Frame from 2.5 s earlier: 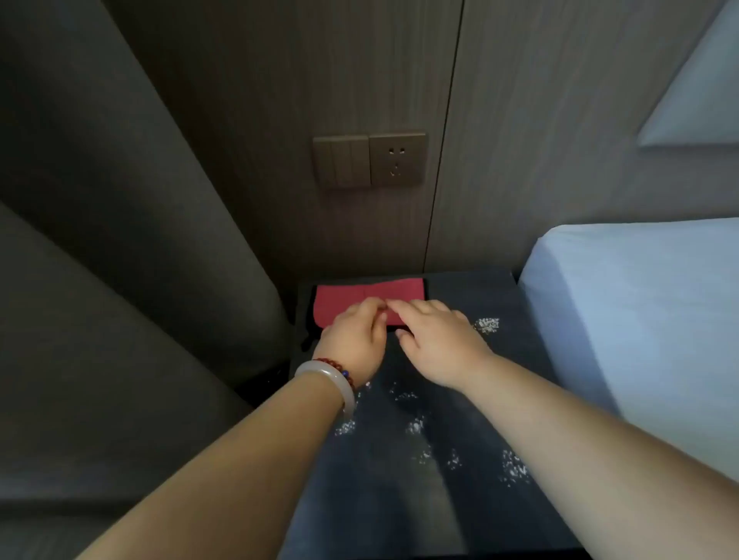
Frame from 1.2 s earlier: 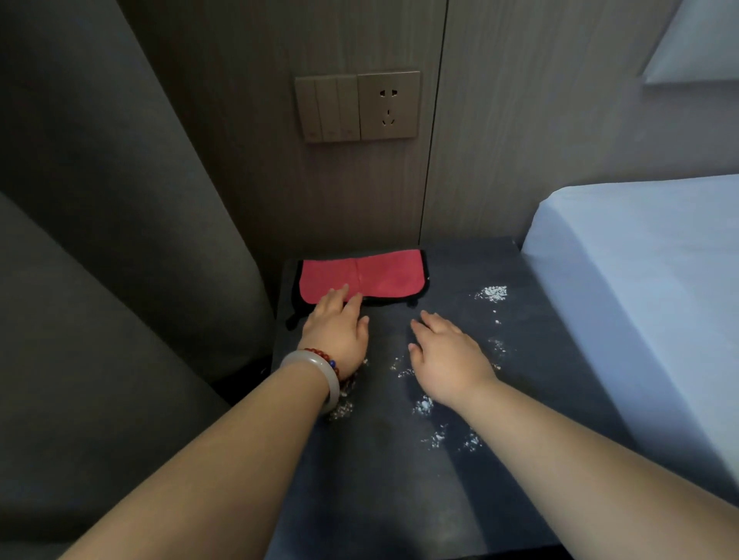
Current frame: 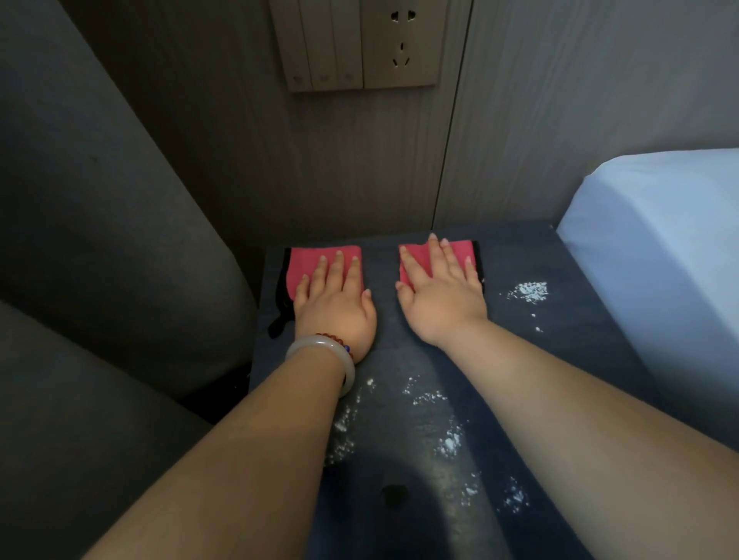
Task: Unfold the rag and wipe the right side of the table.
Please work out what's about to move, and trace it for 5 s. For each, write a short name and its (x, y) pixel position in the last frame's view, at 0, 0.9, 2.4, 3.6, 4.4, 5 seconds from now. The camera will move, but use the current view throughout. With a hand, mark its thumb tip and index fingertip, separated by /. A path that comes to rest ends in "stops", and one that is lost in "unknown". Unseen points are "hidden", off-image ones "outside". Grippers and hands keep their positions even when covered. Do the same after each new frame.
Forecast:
pink rag with black trim: (440, 268) (473, 264) (538, 238) (451, 299) (511, 311) (482, 324)
left hand: (363, 286)/(351, 252) (363, 284)/(351, 252) (363, 284)/(353, 252) (363, 286)/(353, 253) (385, 297)/(368, 264) (400, 294)/(380, 263)
right hand: (400, 280)/(404, 243) (469, 284)/(454, 238) (522, 238)/(529, 214) (437, 309)/(431, 272) (504, 324)/(490, 286) (481, 342)/(467, 302)

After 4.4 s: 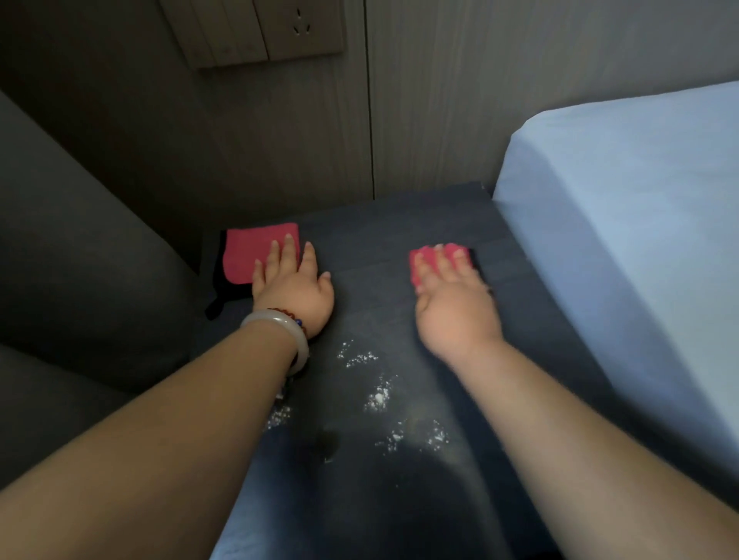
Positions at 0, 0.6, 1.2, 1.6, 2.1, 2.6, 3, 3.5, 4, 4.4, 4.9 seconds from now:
pink rag with black trim: (445, 271) (420, 287) (468, 280) (496, 278) (454, 298) (398, 330) (393, 334) (399, 344) (468, 315) (438, 343) (499, 320)
left hand: (322, 269)/(305, 239) (336, 266)/(317, 237) (335, 266)/(317, 237) (336, 265)/(318, 236) (335, 266)/(319, 236) (335, 266)/(319, 237) (334, 266)/(320, 237) (334, 267)/(320, 238) (337, 295)/(328, 268) (344, 356)/(333, 317) (345, 357)/(336, 317)
right hand: (429, 283)/(422, 250) (412, 303)/(399, 266) (452, 290)/(450, 252) (476, 288)/(476, 256) (437, 317)/(431, 273) (385, 366)/(368, 311) (380, 367)/(366, 308) (399, 378)/(373, 322) (471, 346)/(445, 296) (443, 371)/(415, 319) (499, 351)/(469, 303)

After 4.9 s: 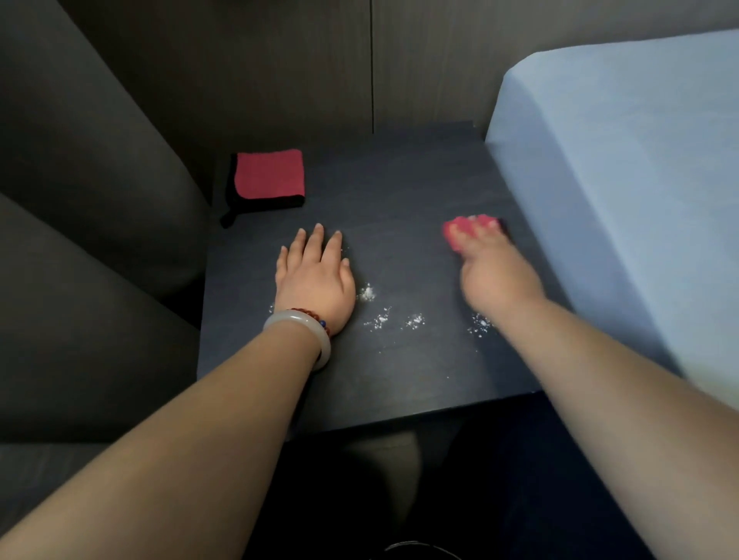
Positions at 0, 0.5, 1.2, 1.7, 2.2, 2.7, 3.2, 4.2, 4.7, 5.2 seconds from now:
pink rag with black trim: (476, 237) (516, 234) (422, 288) (469, 297) (433, 322) (444, 319) (489, 312) (437, 332) (447, 294) (413, 281)
left hand: (340, 259)/(334, 229) (340, 258)/(332, 229) (340, 257)/(334, 230) (340, 257)/(334, 229) (340, 258)/(334, 230) (339, 258)/(335, 229) (339, 257)/(334, 229) (334, 260)/(331, 233) (316, 291)/(314, 260) (315, 291)/(314, 260)
right hand: (474, 262)/(451, 224) (516, 258)/(496, 216) (425, 314)/(401, 273) (465, 330)/(445, 283) (431, 355)/(406, 307) (455, 354)/(422, 302) (498, 352)/(468, 301) (445, 371)/(412, 321) (442, 326)/(418, 279) (405, 307)/(388, 260)

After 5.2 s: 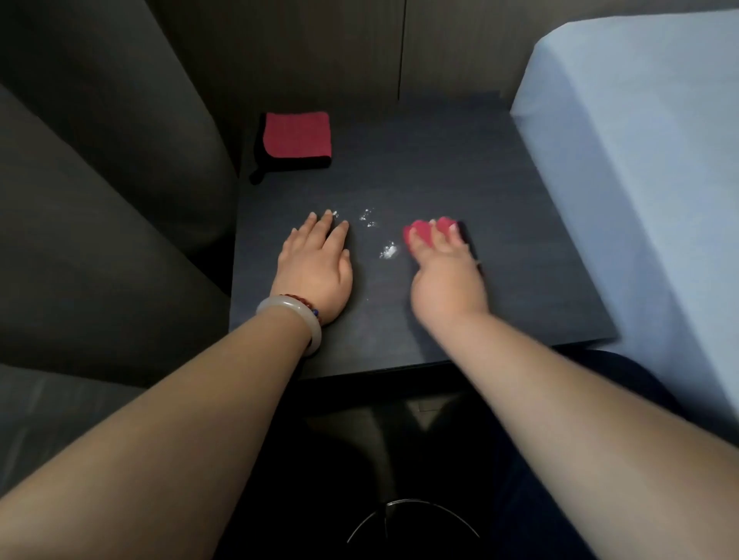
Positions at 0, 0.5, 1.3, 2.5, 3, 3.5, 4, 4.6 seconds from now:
pink rag with black trim: (436, 241) (403, 239) (447, 246) (397, 177) (406, 145) (360, 135) (364, 116) (359, 147)
left hand: (342, 247)/(341, 218) (341, 246)/(341, 216) (339, 247)/(342, 216) (324, 169)/(324, 142) stops
right hand: (427, 266)/(413, 221) (397, 266)/(381, 215) (437, 275)/(424, 227) (395, 204)/(379, 160) (393, 166)/(388, 125) (353, 155)/(344, 117) (364, 137)/(343, 103) (354, 172)/(339, 132)

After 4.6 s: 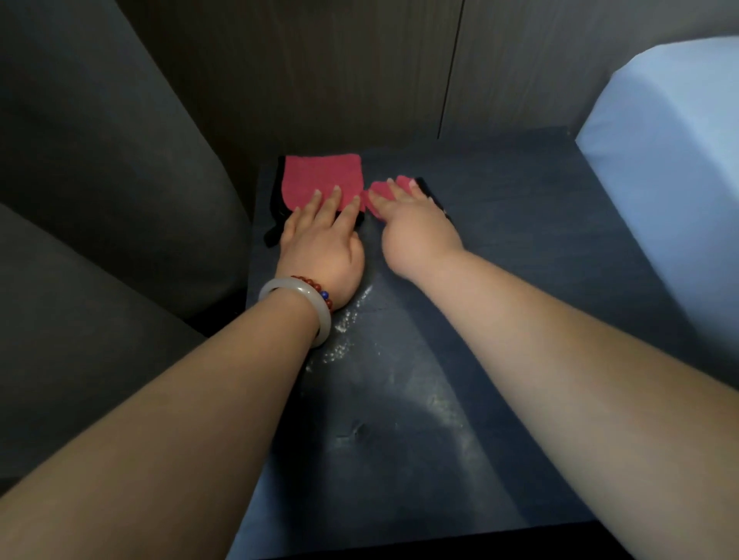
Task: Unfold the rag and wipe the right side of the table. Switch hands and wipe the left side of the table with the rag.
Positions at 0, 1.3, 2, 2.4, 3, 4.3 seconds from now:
pink rag with black trim: (398, 200) (420, 346) (451, 345) (402, 431) (347, 351) (339, 318)
pink rag with black trim: (320, 188) (320, 188) (320, 188) (320, 188) (320, 188) (417, 189)
left hand: (351, 230)/(353, 191) (324, 275)/(329, 231) (319, 295)/(325, 248) (310, 290)/(319, 252) (389, 335)/(369, 277) (379, 309)/(354, 250)
right hand: (392, 229)/(372, 179) (427, 392)/(393, 326) (468, 389)/(422, 330) (414, 394)/(398, 331) (451, 285)/(439, 246) (480, 207)/(450, 166)

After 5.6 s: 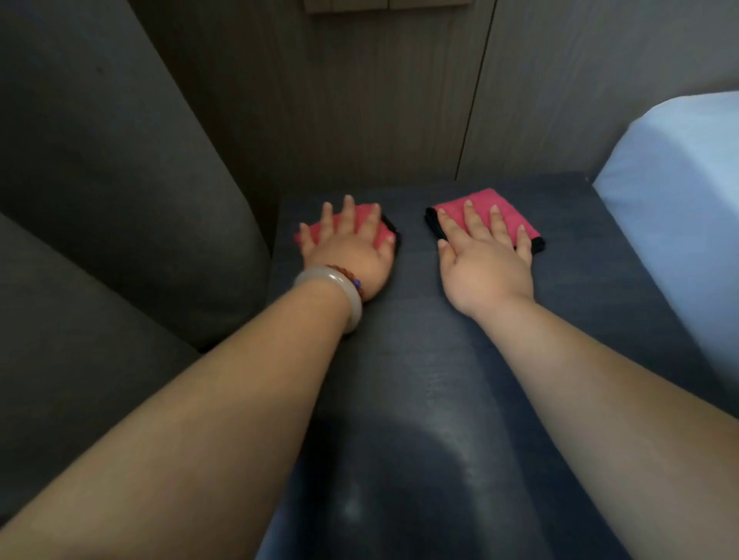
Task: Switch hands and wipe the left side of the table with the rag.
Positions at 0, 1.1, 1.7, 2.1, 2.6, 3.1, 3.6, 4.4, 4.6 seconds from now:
pink rag with black trim: (346, 233) (376, 313) (324, 332) (311, 345) (318, 388) (331, 434) (352, 486) (305, 460) outside
left hand: (389, 234)/(373, 203) (423, 319)/(414, 269) (373, 327)/(351, 279) (364, 343)/(343, 292) (381, 387)/(353, 327) (408, 437)/(377, 363) (429, 484)/(394, 401) (375, 450)/(341, 381) outside/(456, 502)
right hand: (447, 238)/(445, 206) (447, 237)/(445, 205) (447, 238)/(445, 206) (438, 255)/(444, 211) (453, 346)/(454, 295) (460, 357)/(459, 307) stops

